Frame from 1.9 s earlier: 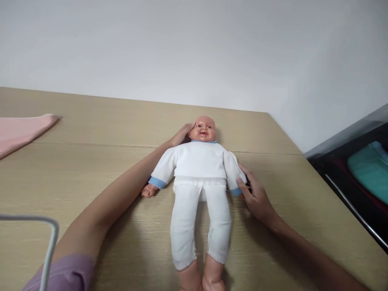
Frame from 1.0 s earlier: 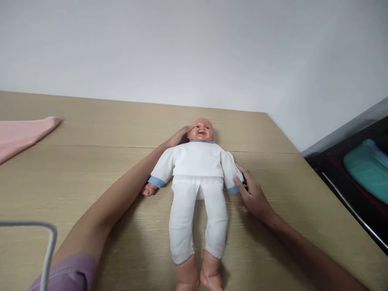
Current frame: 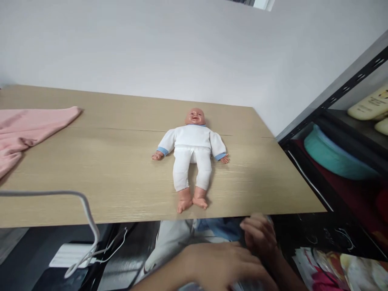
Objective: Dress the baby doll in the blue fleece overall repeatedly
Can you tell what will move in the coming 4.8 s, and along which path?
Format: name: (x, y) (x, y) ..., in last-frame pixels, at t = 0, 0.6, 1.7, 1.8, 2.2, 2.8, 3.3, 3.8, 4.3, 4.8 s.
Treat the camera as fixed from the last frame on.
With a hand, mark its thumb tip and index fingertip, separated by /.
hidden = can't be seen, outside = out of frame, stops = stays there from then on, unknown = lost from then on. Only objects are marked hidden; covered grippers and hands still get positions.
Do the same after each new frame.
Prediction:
blue fleece overall: (219, 229) (213, 229) outside (211, 285) (217, 167) (201, 149) (205, 144) (206, 147) (205, 144) (205, 135)
right hand: (242, 225)/(237, 224) (225, 231)/(224, 225) (247, 289)/(248, 275) (252, 252)/(255, 239) (241, 154)/(241, 144) (206, 147)/(208, 142) (208, 152)/(198, 139) (209, 151)/(197, 143) (215, 142)/(199, 138) (218, 142)/(202, 140)

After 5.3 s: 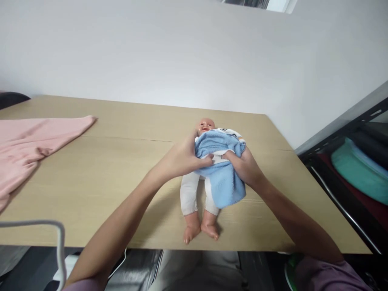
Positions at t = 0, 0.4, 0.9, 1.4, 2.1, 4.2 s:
blue fleece overall: (221, 162) (215, 221) (206, 242) (205, 231) (210, 215) (217, 200)
left hand: (217, 158)/(208, 145) (195, 204)/(194, 201) (186, 224)/(183, 224) (187, 219)/(185, 216) (195, 204)/(194, 204) (217, 191)/(216, 178)
right hand: (221, 151)/(218, 138) (205, 208)/(202, 183) (200, 232)/(197, 206) (201, 221)/(199, 203) (202, 205)/(205, 197) (225, 184)/(216, 176)

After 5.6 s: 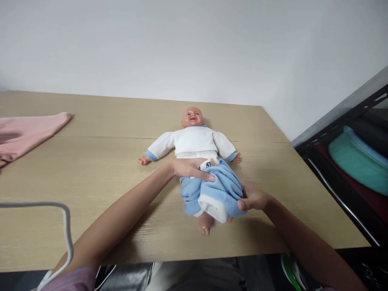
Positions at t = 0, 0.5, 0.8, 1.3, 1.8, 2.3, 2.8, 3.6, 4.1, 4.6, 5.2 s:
blue fleece overall: (213, 189) (212, 186) (214, 189) (213, 196) (221, 200) (218, 210) (216, 211) (217, 203) (217, 198) (215, 195) (209, 192)
left hand: (215, 181)/(218, 182) (209, 188)/(220, 182) (223, 189)/(225, 184) (211, 201)/(207, 202) (219, 222)/(229, 210) (218, 202)/(216, 196) (213, 211)/(214, 194) (219, 200)/(218, 184) (221, 197)/(218, 185) (215, 198)/(217, 188) (206, 199)/(200, 183)
right hand: (238, 206)/(221, 203) (231, 205)/(218, 187) (221, 193)/(216, 174) (231, 211)/(216, 195) (223, 213)/(226, 194) (228, 211)/(226, 197) (229, 220)/(227, 208) unknown

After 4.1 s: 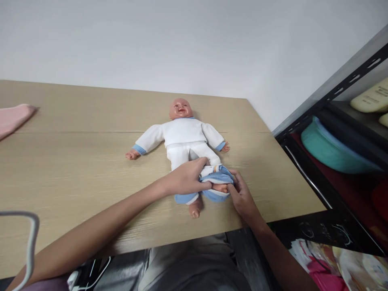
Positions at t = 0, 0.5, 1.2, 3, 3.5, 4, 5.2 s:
baby doll in white clothes: (186, 142) (186, 142) (186, 142) (188, 152) (187, 151) (187, 151) (191, 152)
blue fleece overall: (207, 185) (205, 183) (200, 182) (189, 163) (189, 165) (190, 166) (190, 168)
left hand: (211, 183)/(208, 173) (206, 184)/(207, 176) (198, 186)/(191, 173) (165, 140)/(165, 142) (178, 144)/(174, 142) (171, 143)/(170, 149) (166, 142)/(165, 144)
right hand: (225, 183)/(224, 175) (218, 188)/(221, 173) unknown

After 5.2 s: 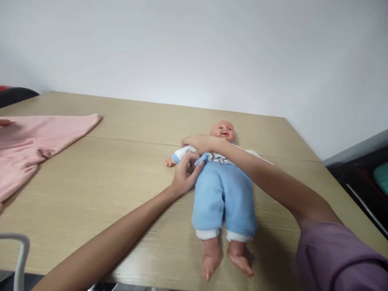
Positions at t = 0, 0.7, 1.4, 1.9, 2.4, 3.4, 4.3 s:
blue fleece overall: (223, 192) (222, 193) (220, 189) stops
left hand: (203, 161)/(200, 163) (187, 159)/(186, 158) (193, 147)/(190, 151) (201, 146)/(197, 145) (209, 143)/(206, 143) (205, 136)/(205, 134) (254, 160)/(255, 160)
right hand: (191, 154)/(183, 151) (205, 148)/(202, 149) (209, 149)/(213, 146) (215, 146)/(216, 142) (218, 143)/(218, 140) (249, 163)/(248, 150) (248, 160)/(257, 143)

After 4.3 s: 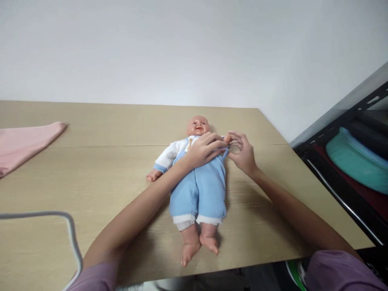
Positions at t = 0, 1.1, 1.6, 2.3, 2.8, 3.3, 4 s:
left hand: (225, 150)/(227, 149) (218, 143)/(216, 142) (207, 139)/(209, 136) (204, 142)/(208, 137) (228, 159)/(223, 156) (219, 148)/(221, 147) (222, 146)/(223, 139)
right hand: (222, 150)/(228, 134) (227, 143)/(228, 147) (216, 137)/(216, 141) (225, 156)/(222, 142) (235, 152)/(234, 145) (232, 153)/(232, 153) (237, 149)/(238, 137)

